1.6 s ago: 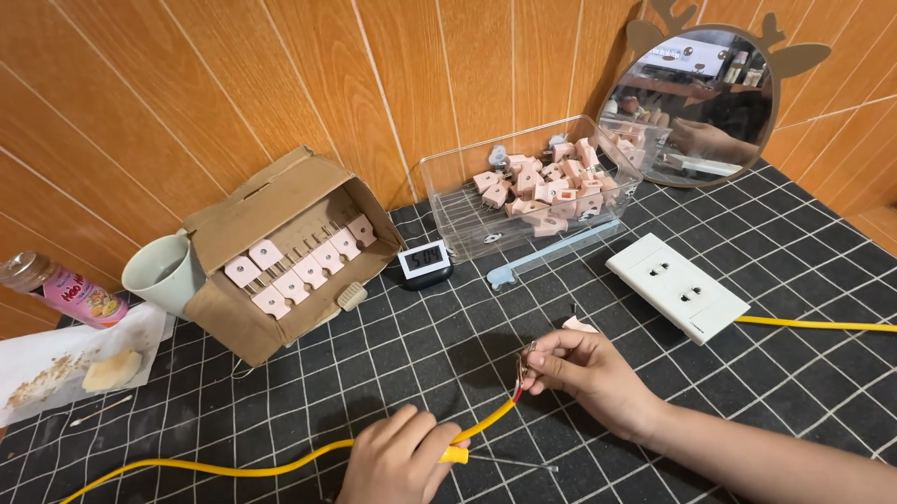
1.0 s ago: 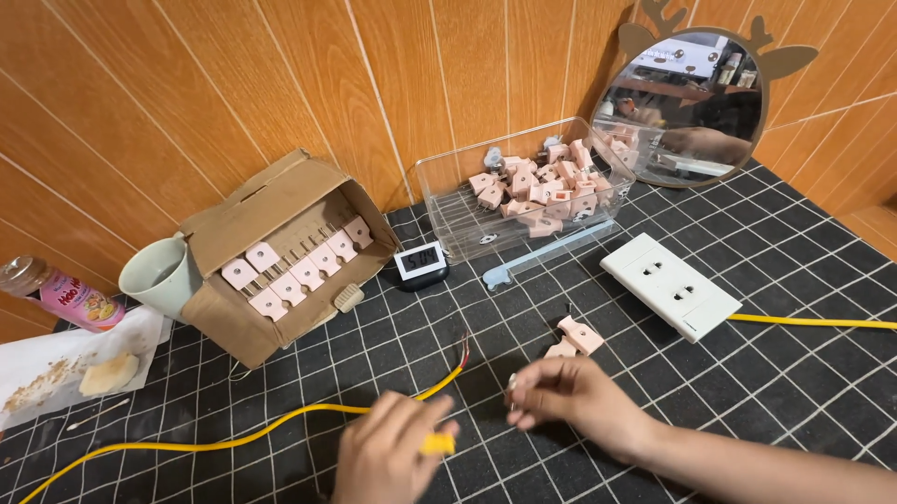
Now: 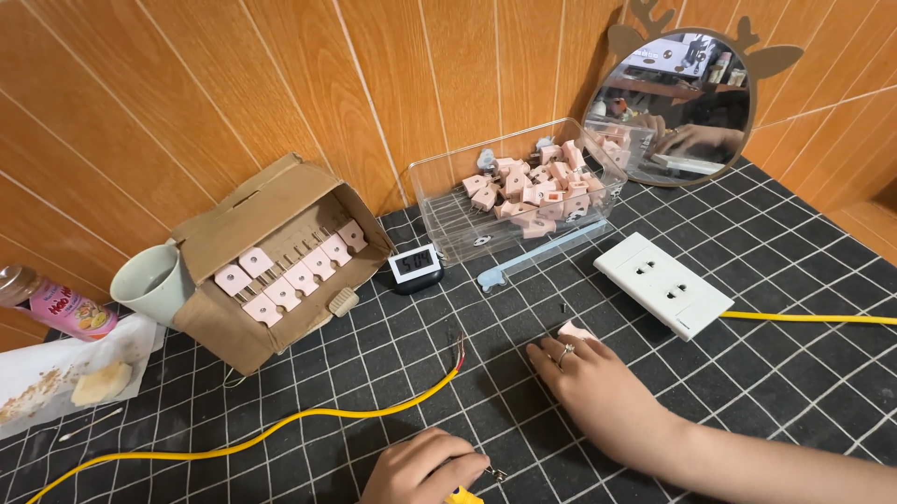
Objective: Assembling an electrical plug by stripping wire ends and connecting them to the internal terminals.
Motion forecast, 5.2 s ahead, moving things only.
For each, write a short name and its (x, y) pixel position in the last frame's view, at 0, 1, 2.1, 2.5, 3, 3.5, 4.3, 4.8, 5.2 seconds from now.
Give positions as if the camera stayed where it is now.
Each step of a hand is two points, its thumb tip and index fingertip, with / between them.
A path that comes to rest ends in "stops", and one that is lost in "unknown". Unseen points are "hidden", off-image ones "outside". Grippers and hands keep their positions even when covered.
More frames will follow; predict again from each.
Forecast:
yellow-handled screwdriver: (465, 497) (442, 480) (430, 472) (453, 494) (459, 501) (461, 493) (428, 420) (436, 430) (447, 443)
pink plug housing half: (576, 330) hidden (494, 416) (500, 441) (500, 447) (499, 457) (524, 368) (526, 370) (524, 376)
metal plug pin with terminal: (495, 473) (477, 444) (470, 434) (488, 449) (493, 453) (490, 454) (515, 358) (515, 362) (513, 369)
left hand: (497, 485)/(489, 468) (462, 443)/(467, 435) (451, 436)/(459, 426) (467, 449)/(476, 444) (444, 451)/(480, 450) (428, 452)/(478, 445) (437, 429)/(430, 409) (437, 438)/(435, 413) (473, 462)/(455, 425)
right hand: (568, 380)/(530, 346) (539, 364)/(523, 314) (508, 426)/(490, 409) (493, 466)/(487, 449) (490, 474)/(471, 462) (489, 475)/(472, 470) (512, 381)/(502, 351) (513, 382)/(502, 350) (512, 388)/(507, 356)

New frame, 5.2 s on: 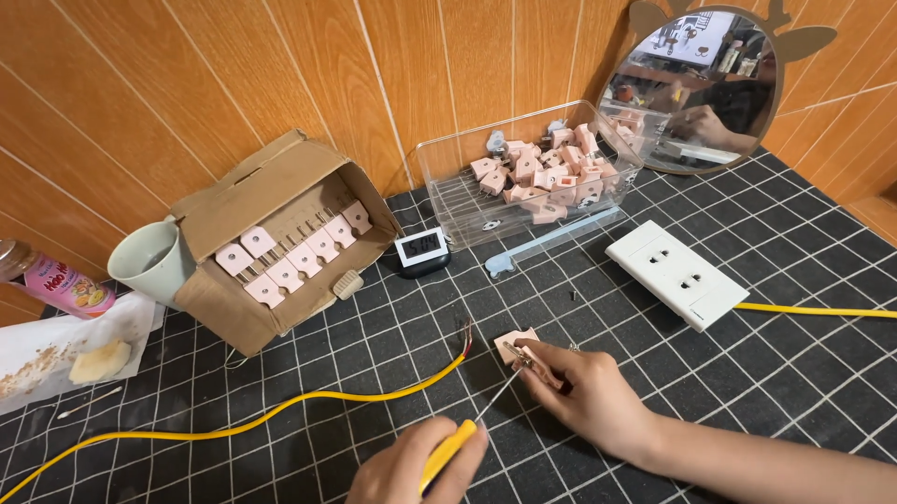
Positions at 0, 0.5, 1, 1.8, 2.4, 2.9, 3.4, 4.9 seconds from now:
yellow-handled screwdriver: (461, 434) (461, 434) (466, 433) (445, 396) stops
pink plug housing half: (538, 367) (539, 371) (540, 370) (572, 338) (536, 404) (530, 407) (522, 441) (526, 377)
metal plug pin with terminal: (524, 358) (523, 367) (523, 363) (521, 372) (519, 381) (511, 382) (500, 422) (523, 361)
metal plug pin with terminal: (568, 362) (568, 362) (568, 362) (568, 362) (498, 450) (497, 444) (503, 449) (510, 365)
left hand: (486, 453)/(468, 416) (485, 458)/(471, 431) (478, 456)/(473, 426) (431, 421)/(453, 396) (494, 454)/(497, 438) (477, 436)/(487, 426) (487, 449)/(493, 443) (34, 335)/(33, 338)
right hand: (523, 378)/(519, 345) (523, 387)/(518, 357) (526, 387)/(521, 355) (560, 336)/(560, 350) (525, 395)/(510, 421) (519, 404)/(509, 424) (510, 434)/(506, 462) (522, 386)/(507, 386)

